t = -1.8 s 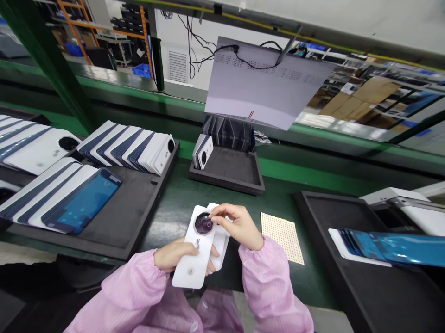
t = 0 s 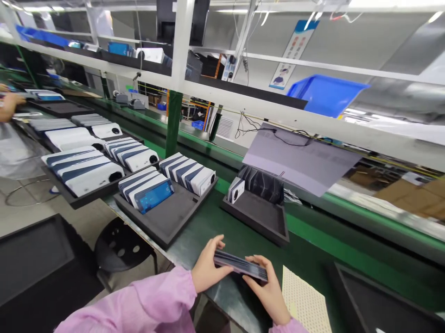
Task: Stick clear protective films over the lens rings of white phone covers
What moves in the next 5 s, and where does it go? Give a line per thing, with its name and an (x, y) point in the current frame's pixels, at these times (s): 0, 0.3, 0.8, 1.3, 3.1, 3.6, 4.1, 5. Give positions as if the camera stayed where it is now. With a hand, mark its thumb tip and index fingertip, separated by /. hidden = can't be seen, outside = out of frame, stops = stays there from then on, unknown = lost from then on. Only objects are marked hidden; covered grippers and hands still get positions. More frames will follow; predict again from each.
stack of white phone covers: (241, 265) (241, 263) (200, 220) (171, 239) (167, 190) stops
stack of white phone covers with blue insides: outside outside outside outside outside outside (381, 312) (281, 237)
left hand: (227, 265)/(224, 235) (224, 260)/(226, 245) (189, 208)/(188, 199) (147, 241)/(155, 247) unknown
right hand: (248, 273)/(255, 257) (247, 273)/(253, 267) (207, 227)/(209, 217) (186, 239)/(177, 238) (255, 319)/(250, 295) outside unknown

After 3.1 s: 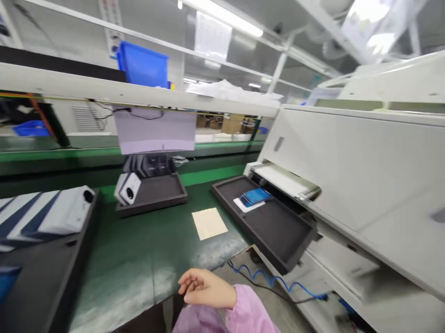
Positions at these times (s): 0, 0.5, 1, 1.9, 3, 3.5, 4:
stack of white phone covers with blue insides: (255, 196) (255, 196) (235, 201) (177, 216) (144, 229) (146, 233) (147, 232)
right hand: (182, 306)/(177, 286) (265, 197)/(264, 197) unknown

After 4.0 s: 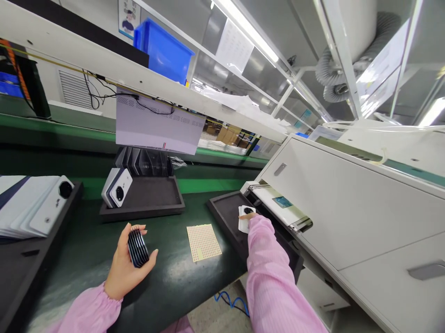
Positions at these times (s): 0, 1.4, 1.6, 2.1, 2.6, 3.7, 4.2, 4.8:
stack of white phone covers with blue insides: (138, 248) (155, 247) (158, 238) (147, 268) (152, 257) (150, 251) stops
left hand: (153, 249)/(130, 222) (161, 264)/(138, 228) (161, 266)/(149, 233) (147, 255)/(151, 258) (150, 251)/(146, 250) (144, 238)/(146, 237) (144, 237)/(145, 236) (144, 241)/(142, 238)

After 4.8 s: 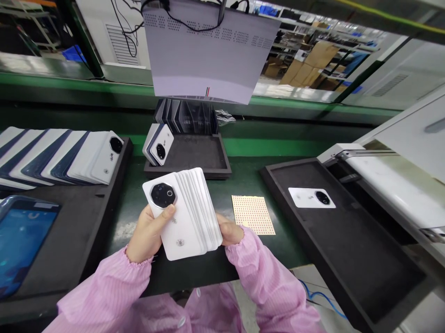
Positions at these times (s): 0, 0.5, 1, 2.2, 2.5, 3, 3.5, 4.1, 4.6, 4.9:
stack of white phone covers with blue insides: (184, 214) (183, 217) (181, 218) (186, 214) (183, 227) (174, 230) (175, 228) (185, 219) stops
left hand: (175, 206)/(175, 200) (176, 205)/(176, 203) (174, 207)/(173, 205) (184, 233)/(183, 226) (174, 264)/(183, 209) (171, 219)/(180, 210) (171, 220)/(178, 208) (174, 217)/(179, 201) (173, 212)/(180, 201) (169, 205)/(181, 201)
right hand: (220, 227)/(186, 218) (212, 245)/(188, 227) (208, 241)/(187, 223) (186, 242)/(179, 222) (187, 258)/(172, 232) (176, 253)/(169, 229) (184, 246)/(173, 223) (197, 219)/(193, 203) (202, 216)/(198, 198) (203, 219)/(197, 203)

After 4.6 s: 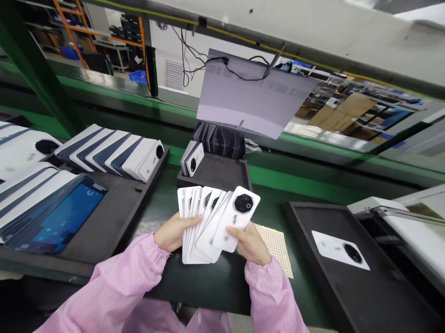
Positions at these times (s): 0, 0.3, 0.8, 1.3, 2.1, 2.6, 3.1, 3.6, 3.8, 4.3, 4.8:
stack of white phone covers with blue insides: (214, 225) (214, 227) (212, 226) (213, 222) (207, 214) (218, 246) (214, 216) (225, 222) (230, 209) (227, 213) (219, 215)
left hand: (206, 217)/(211, 209) (201, 209)/(211, 209) (201, 212)/(211, 211) (211, 232)/(213, 206) (209, 220)/(191, 194) (198, 223)/(208, 213) (198, 220)/(192, 194) (217, 232)/(213, 204) (220, 221)/(217, 200) (213, 218)/(212, 207) (207, 213)/(213, 203)
right hand: (228, 228)/(225, 211) (228, 231)/(223, 215) (223, 234)/(218, 217) (220, 235)/(222, 220) (201, 236)/(206, 212) (240, 260)/(224, 235) (242, 217)/(225, 209) (233, 219)/(240, 198) (227, 213)/(235, 201) (232, 217)/(239, 208) (212, 216)/(227, 200)

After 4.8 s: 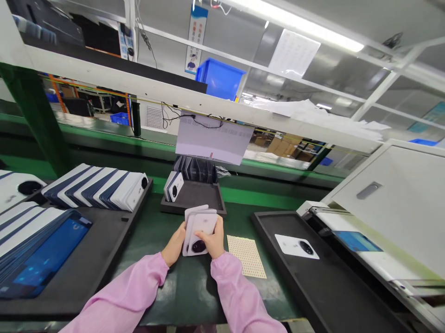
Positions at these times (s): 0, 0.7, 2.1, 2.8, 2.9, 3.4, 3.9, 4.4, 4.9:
stack of white phone covers with blue insides: (201, 230) (198, 237) (203, 235) (208, 232) (208, 232) (203, 241) (203, 238) stops
left hand: (190, 228)/(196, 221) (199, 246)/(192, 225) (199, 244)/(198, 237) (198, 241)/(201, 237) (198, 241)/(201, 237) (198, 246)/(202, 241) (195, 240)/(197, 233) (195, 239)/(199, 233) (199, 245)/(197, 226)
right hand: (195, 232)/(207, 218) (200, 238)/(200, 232) (210, 233)/(208, 223) (220, 223)/(219, 216) (221, 221)/(220, 215) (217, 225)/(215, 218) (218, 222)/(215, 220) (222, 219)/(217, 219) (203, 244)/(206, 229)

